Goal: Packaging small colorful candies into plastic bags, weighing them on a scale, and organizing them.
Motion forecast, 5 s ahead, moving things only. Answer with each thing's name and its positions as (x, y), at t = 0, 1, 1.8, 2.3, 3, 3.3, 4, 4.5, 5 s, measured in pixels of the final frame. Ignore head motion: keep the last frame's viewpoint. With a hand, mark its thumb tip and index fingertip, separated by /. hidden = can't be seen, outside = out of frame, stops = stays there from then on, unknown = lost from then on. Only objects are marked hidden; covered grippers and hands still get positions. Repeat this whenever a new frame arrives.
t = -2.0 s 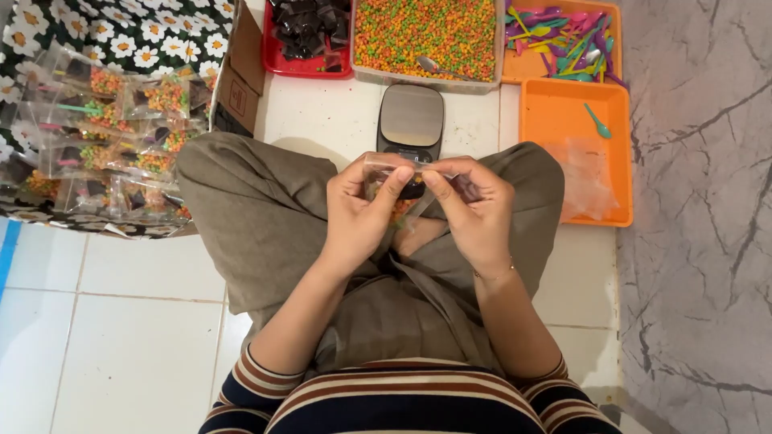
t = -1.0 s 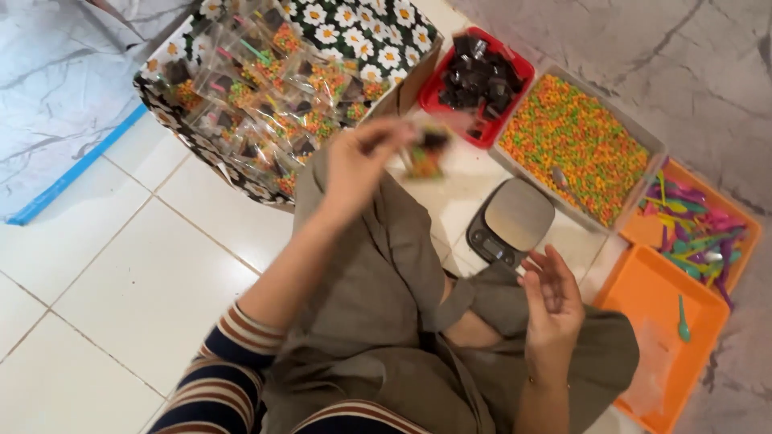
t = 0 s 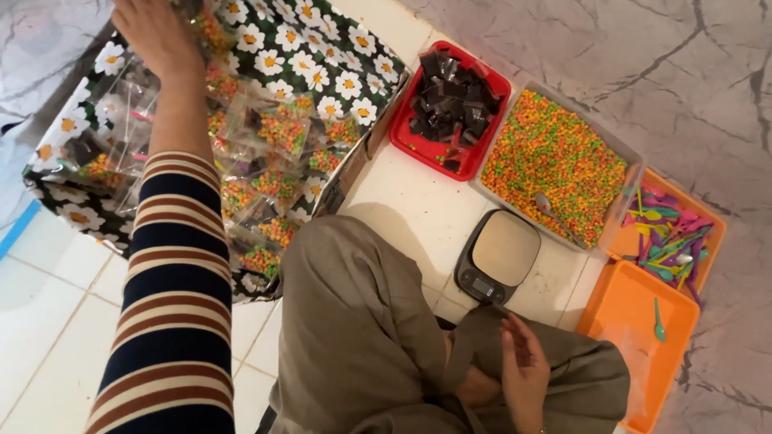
clear zip bag for candy: hidden hidden (618, 359) (695, 399) outside outside outside (664, 430) (650, 403)
left hand: (154, 8)/outside (447, 246)/(446, 233) (444, 256)/(447, 248) (566, 351)/(577, 340) (693, 411)/(707, 416) (673, 422)/(679, 414) outside/(659, 431) (663, 427)/(664, 429) (638, 433)/(705, 395)
right hand: (504, 337)/(510, 318) (621, 399)/(626, 383) (572, 368)/(596, 361) (719, 429)/(720, 432) outside outside outside/(668, 423) (651, 416)/(661, 421) (644, 402)/(658, 399)

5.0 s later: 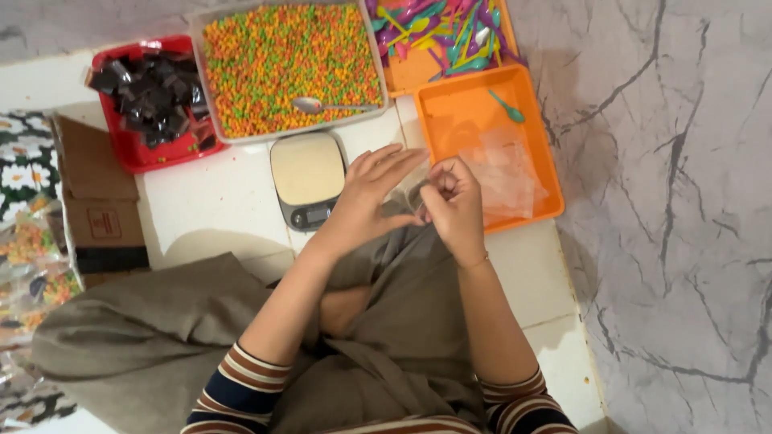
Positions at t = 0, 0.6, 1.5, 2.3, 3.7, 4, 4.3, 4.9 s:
clear zip bag for candy: (413, 193) (399, 116) (389, 100) (350, 127) (197, 83) (201, 82) (218, 83) (220, 67)
small purple plastic spoon: hidden (437, 55) (447, 53) (356, 118) (201, 84) (205, 83) hidden hidden
metal spoon: (327, 106) (327, 106) (327, 106) (327, 106) (335, 56) (309, 86) (278, 48) outside
left hand: (421, 225)/(426, 152) (413, 146)/(405, 88) (407, 127)/(385, 72) (371, 145)/(347, 96) (230, 96)/(178, 55) (232, 95)/(191, 59) (240, 99)/(204, 63) (246, 83)/(203, 44)
right hand: (427, 192)/(431, 180) (447, 62)/(442, 48) (444, 48)/outside (363, 114)/(365, 103) (352, 60)/(353, 65) (330, 77)/(335, 80) (313, 30)/(318, 36) outside

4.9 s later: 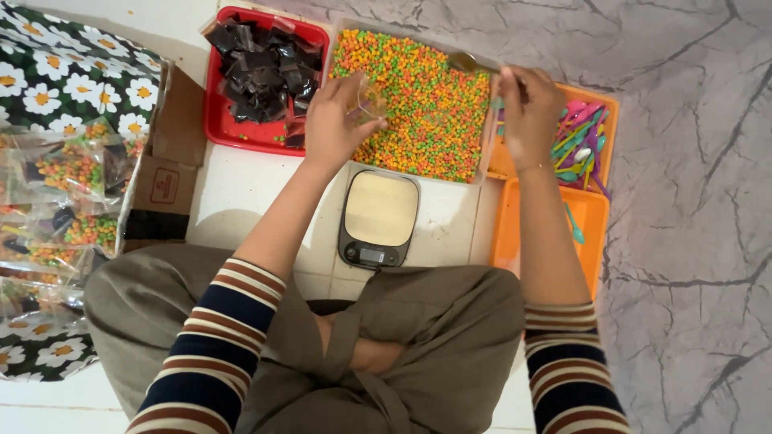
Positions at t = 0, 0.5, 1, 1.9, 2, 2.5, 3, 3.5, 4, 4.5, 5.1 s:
clear zip bag for candy: (367, 102) (368, 103) (368, 106) (356, 97) (360, 98) (364, 101) (367, 103) (356, 105) (365, 110) (359, 117) (376, 202)
metal spoon: (485, 68) (490, 123) (442, 117) (466, 111) (446, 125) (440, 90) (423, 87) (409, 140) (425, 93) (430, 120) (433, 122)
left hand: (380, 127)/(363, 74) (376, 127)/(364, 74) (377, 130)/(364, 77) (376, 108)/(359, 75) (382, 114)/(353, 70) (381, 123)/(357, 73) (384, 122)/(362, 76) (376, 125)/(350, 77) (383, 128)/(358, 82) (380, 132)/(351, 90) (397, 215)/(378, 169)
right hand: (503, 74)/(503, 72) (494, 111)/(501, 116) (485, 103)/(477, 109) (487, 110)/(479, 124) (470, 126)/(462, 132) (489, 84)/(477, 89) (451, 100)/(448, 90) (440, 136)/(434, 140) (473, 91)/(458, 97) (469, 136)/(454, 141) (386, 215)/(384, 200)

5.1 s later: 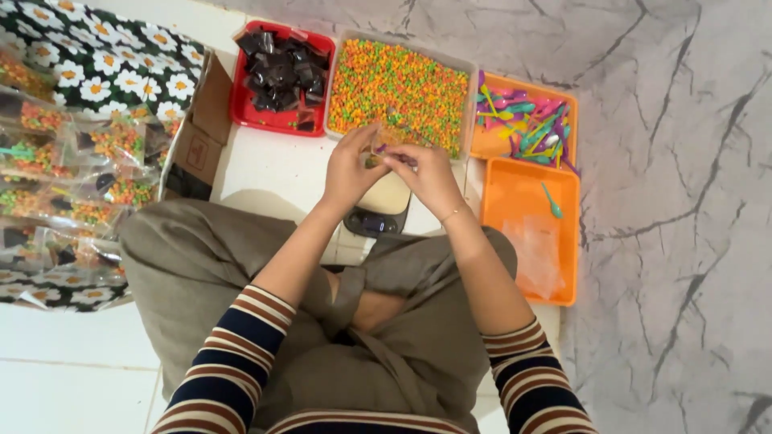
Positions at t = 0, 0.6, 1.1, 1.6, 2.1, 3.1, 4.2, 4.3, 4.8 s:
clear zip bag for candy: (379, 152) (378, 197) (378, 197) (378, 197) (375, 179) (207, 84) (327, 215) (340, 246) outside
small purple plastic spoon: (382, 149) (370, 197) (370, 197) (370, 197) (329, 168) (239, 107) hidden hidden hidden
dark chocolate sachet: hidden hidden hidden hidden hidden hidden (344, 222) (359, 250) (413, 364)
left hand: (396, 167)/(380, 126) (297, 221)/(263, 185) (307, 229)/(284, 193) (306, 234)/(290, 201) (314, 227)/(302, 191) (255, 120)/(213, 78) (351, 210)/(326, 191) (365, 236)/(337, 214) (405, 348)/(398, 326)
right hand: (387, 164)/(386, 152) (420, 196)/(420, 190) (429, 208)/(436, 195) (431, 206)/(438, 192) (401, 184)/(405, 181) (286, 99)/(287, 81) (327, 230)/(341, 214) (341, 254)/(353, 248) (421, 364)/(458, 336)

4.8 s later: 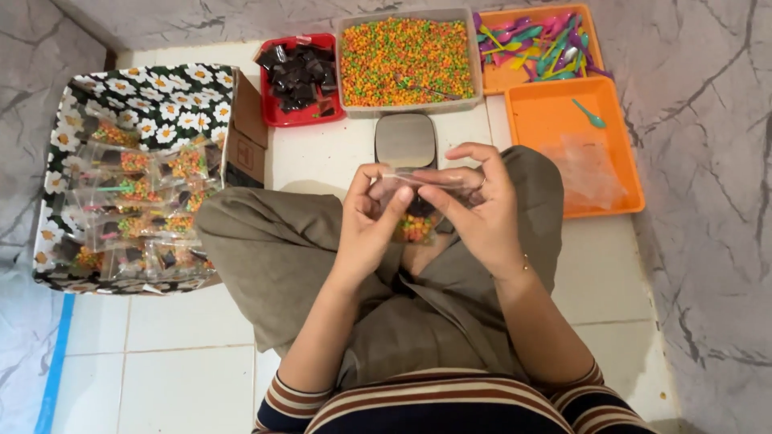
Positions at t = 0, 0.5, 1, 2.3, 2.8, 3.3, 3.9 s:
clear zip bag for candy: (416, 207) (395, 251) (378, 254) (365, 240) (364, 236) (353, 236) (354, 234)
dark chocolate sachet: (419, 201) (415, 224) (409, 228) (401, 219) (395, 218) (390, 222) (395, 225)
left hand: (408, 190)/(398, 176) (414, 208)/(413, 200) (399, 208)/(405, 203) (400, 205)/(399, 194) (374, 197)/(386, 192) (376, 199)/(385, 199) (398, 213)/(397, 204)
right hand: (423, 193)/(448, 160) (421, 209)/(424, 199) (408, 213)/(413, 205) (416, 207)/(418, 198) (412, 207)/(414, 204) (401, 208)/(403, 203) (406, 213)/(409, 203)

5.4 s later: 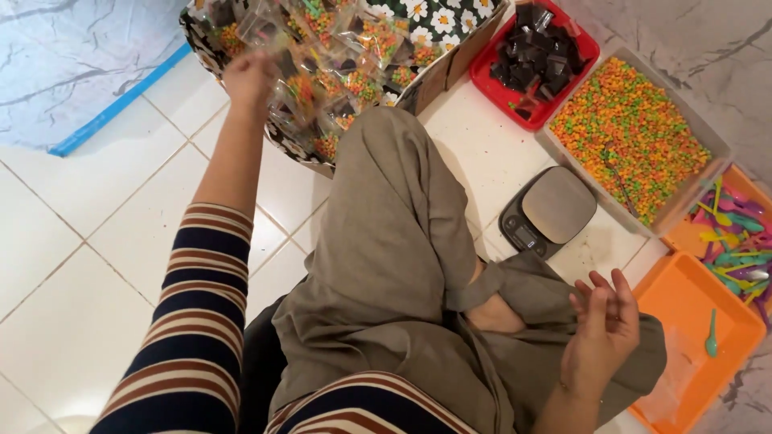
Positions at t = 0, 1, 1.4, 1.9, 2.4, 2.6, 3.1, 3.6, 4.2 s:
empty clear zip bag: hidden hidden hidden (663, 356) (747, 356) (742, 346) (722, 331) (748, 324) (716, 306)
left hand: (261, 53)/(270, 56) (550, 153)/(559, 141) (525, 191)/(529, 185) (558, 222)/(569, 217) (728, 322)/(736, 318) (713, 326)/(714, 320) (704, 356)/(701, 343) (736, 332)/(725, 336) (692, 323)/(761, 302)
right hand: (601, 292)/(615, 272) (753, 404)/(771, 397) (645, 376)/(659, 378) (688, 376)/(695, 381) (768, 404)/(770, 402) outside (733, 354)/(728, 351) (715, 345)/(728, 352) (716, 324)/(717, 319)

